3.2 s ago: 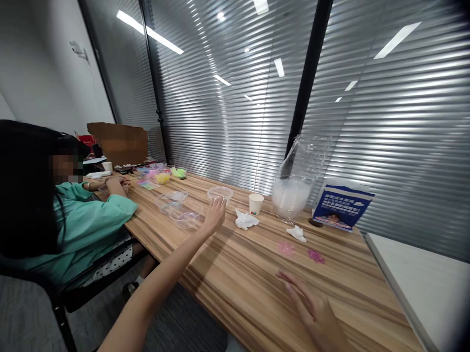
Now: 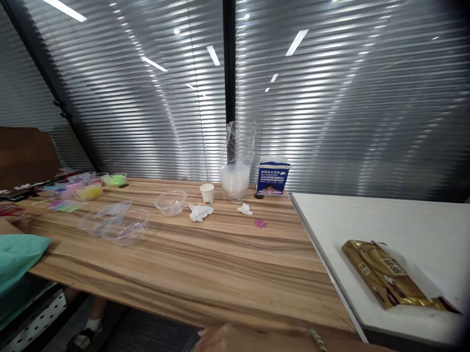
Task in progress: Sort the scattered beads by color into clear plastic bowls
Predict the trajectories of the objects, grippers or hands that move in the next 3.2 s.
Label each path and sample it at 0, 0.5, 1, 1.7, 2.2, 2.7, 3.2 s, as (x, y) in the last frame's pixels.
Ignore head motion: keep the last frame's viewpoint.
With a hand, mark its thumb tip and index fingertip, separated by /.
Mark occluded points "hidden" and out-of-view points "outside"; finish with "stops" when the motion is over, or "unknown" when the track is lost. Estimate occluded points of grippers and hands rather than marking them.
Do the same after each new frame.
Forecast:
clear plastic bowl: hidden hidden (138, 305) (139, 193) (140, 205) stops
light pink beads: hidden hidden (160, 297) (143, 196) (145, 200) (147, 206) (147, 206)

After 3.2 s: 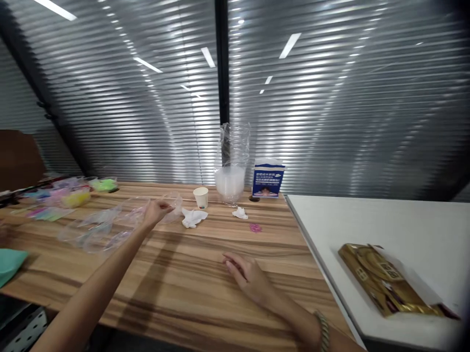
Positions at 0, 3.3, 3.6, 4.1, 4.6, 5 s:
clear plastic bowl: (167, 205) (235, 312) (246, 284) (257, 280) (260, 251) (247, 245)
clear plastic bowl: hidden (164, 215) (164, 215) (171, 211) (187, 204) (187, 204)
magenta beads: (256, 228) (259, 321) (259, 290) (264, 282) (265, 253) (254, 249)
left hand: (175, 208)/(172, 210) outside (244, 330)/(259, 312) (172, 213)/(162, 208) (161, 223)/(157, 220) (165, 225)/(170, 227)
right hand: (230, 264)/(222, 256) (268, 337)/(249, 304) (272, 297)/(260, 278) (275, 276)/(267, 257) (275, 247)/(272, 235) (264, 239)/(259, 228)

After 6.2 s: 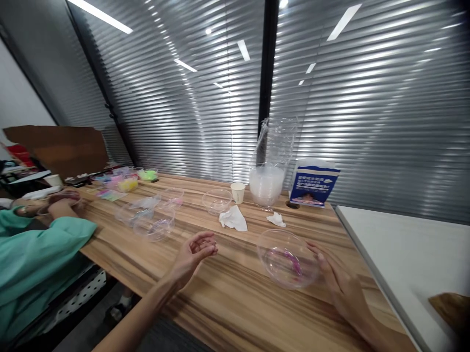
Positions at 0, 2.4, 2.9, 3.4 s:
left hand: (214, 246)/(212, 234) (203, 180)/(199, 185) unknown
right hand: (319, 260)/(305, 248) (333, 257)/(322, 242) outside unknown

